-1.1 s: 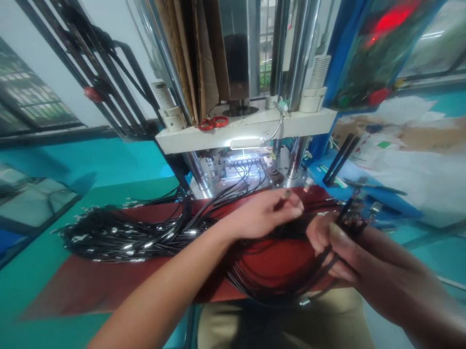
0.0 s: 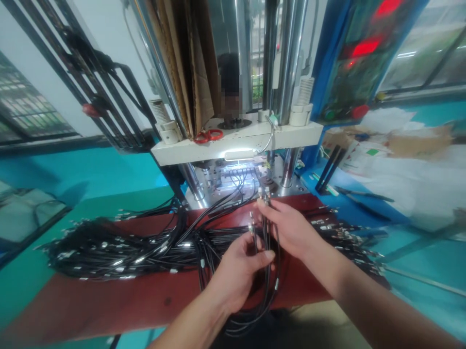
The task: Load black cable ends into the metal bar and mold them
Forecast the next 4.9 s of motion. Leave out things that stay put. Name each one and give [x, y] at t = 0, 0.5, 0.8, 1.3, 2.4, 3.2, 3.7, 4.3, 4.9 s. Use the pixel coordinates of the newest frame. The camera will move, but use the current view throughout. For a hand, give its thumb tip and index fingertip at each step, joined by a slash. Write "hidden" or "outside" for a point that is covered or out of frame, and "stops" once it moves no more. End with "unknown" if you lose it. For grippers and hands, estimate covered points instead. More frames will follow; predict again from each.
bunch of black cables with metal plugs: [267, 247] [261, 252] [265, 267] [251, 250] [253, 264] [260, 264] [262, 269] [261, 271] [265, 272]
long metal fixture bar: hidden hidden hidden hidden [253, 205] [284, 228] [281, 227] [275, 228] [284, 238]
left hand: [276, 253]/[267, 245] [276, 257]/[269, 246] [274, 242]/[273, 240] [258, 237]/[260, 237] [268, 255]/[265, 247] [285, 253]/[279, 262] [288, 255]/[284, 272] [289, 259]/[282, 269] [287, 257]/[281, 259]
right hand: [260, 203]/[259, 209] [253, 203]/[255, 194] [254, 211]/[248, 209] unknown

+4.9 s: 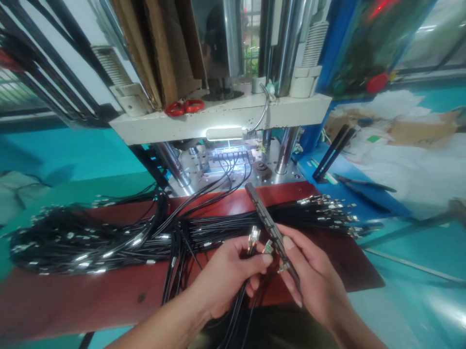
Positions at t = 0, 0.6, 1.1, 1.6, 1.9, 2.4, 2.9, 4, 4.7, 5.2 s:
left hand: [274, 256]/[267, 257] [278, 259]/[275, 269] [273, 255]/[267, 259] [272, 256]/[260, 252] [264, 249]/[264, 248] [265, 250]/[267, 242] [273, 260]/[266, 247] [263, 245]/[263, 240] [266, 251]/[267, 242] [274, 251]/[268, 251]

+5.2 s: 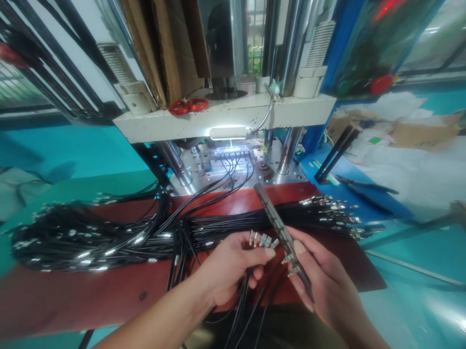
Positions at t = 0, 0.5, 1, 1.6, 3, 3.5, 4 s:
left hand: [277, 251]/[271, 251] [283, 253]/[277, 259] [284, 255]/[278, 260] [275, 249]/[269, 250] [257, 233]/[258, 239] [263, 242]/[259, 248] [264, 244]/[260, 248]

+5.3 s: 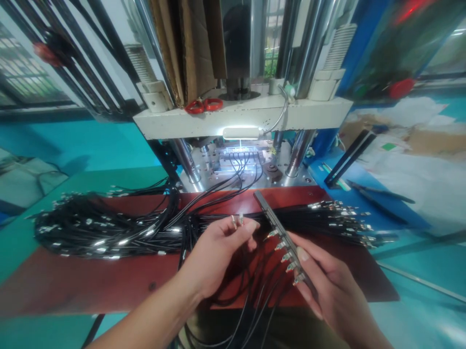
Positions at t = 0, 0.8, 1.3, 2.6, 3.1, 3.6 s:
long metal fixture bar: [287, 243] [281, 244] [278, 246] stops
left hand: [256, 225]/[259, 232] [266, 233]/[261, 242] [268, 235]/[261, 241] [249, 237]/[247, 243] stops
right hand: [297, 244]/[288, 233] [294, 248]/[285, 238] [292, 252]/[280, 241] stops

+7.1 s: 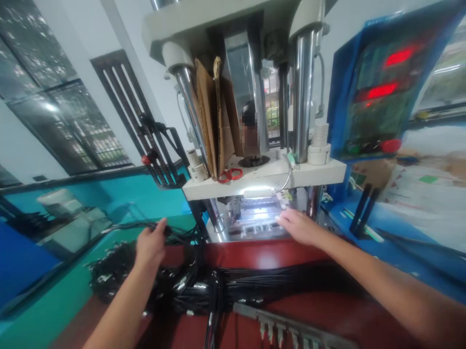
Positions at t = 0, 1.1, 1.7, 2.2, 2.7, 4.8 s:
bunch of black cables with metal plugs: [285, 338] [285, 338] [285, 338] [285, 338] [285, 338] [272, 227]
long metal fixture bar: [291, 326] [291, 326] [291, 326] [291, 326] [292, 325] [259, 204]
long metal fixture bar: [258, 224] [251, 242] [251, 242] [270, 247] [261, 244] [261, 244]
white plastic molding runner: [258, 230] [254, 247] [253, 249] hidden hidden hidden
right hand: [277, 217]/[281, 227] [263, 243]/[264, 247] [264, 245]/[262, 248] unknown

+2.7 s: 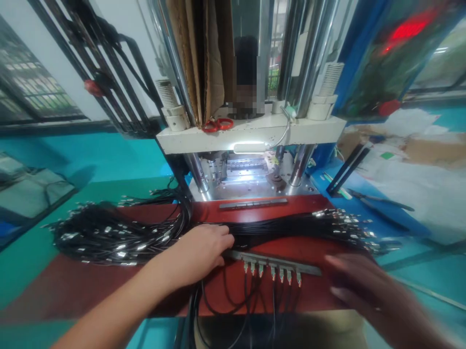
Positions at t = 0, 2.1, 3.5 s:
bunch of black cables with metal plugs: [262, 291] [258, 187] [250, 193]
long metal fixture bar: [271, 262] [246, 166] [241, 166]

